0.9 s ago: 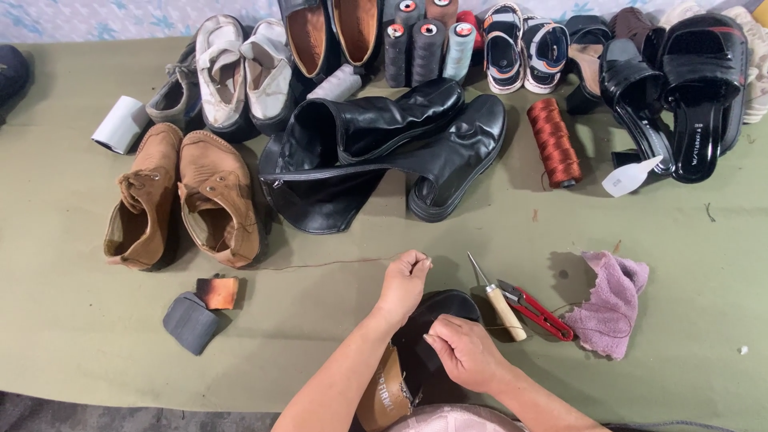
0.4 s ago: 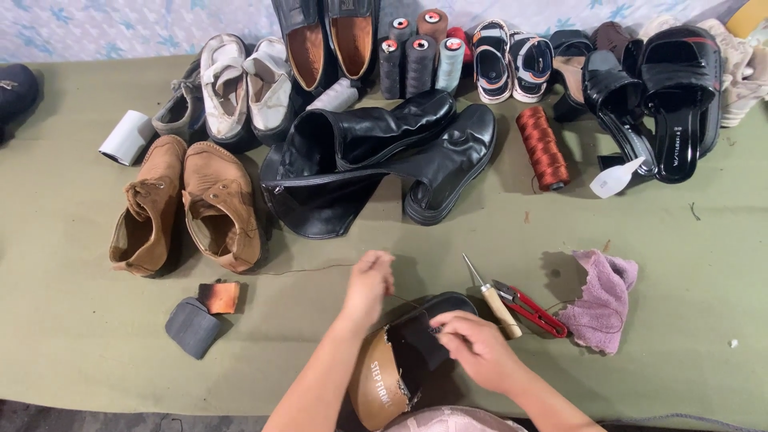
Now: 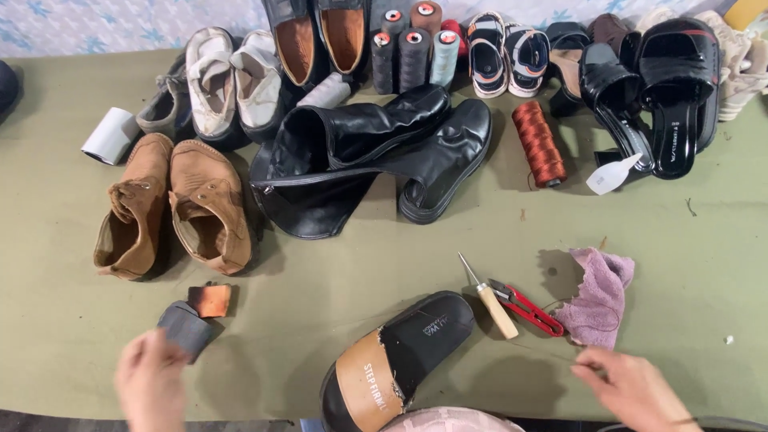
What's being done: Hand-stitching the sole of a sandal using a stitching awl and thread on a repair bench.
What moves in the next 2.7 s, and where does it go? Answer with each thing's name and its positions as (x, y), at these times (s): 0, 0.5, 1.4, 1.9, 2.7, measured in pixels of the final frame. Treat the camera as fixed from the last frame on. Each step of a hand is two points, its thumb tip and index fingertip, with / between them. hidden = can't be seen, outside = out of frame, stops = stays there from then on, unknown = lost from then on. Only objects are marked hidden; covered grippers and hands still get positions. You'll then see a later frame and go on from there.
brown stitching thread: (378, 336) (344, 339) stops
wooden-handled stitching awl: (490, 299) (488, 302) (473, 348) stops
left hand: (163, 333)/(169, 336) (338, 321)/(341, 316) (419, 317)/(414, 308) stops
right hand: (573, 371)/(578, 373) (490, 320)/(494, 302) (480, 366)/(472, 338) (477, 357)/(470, 334) (473, 364)/(465, 334)

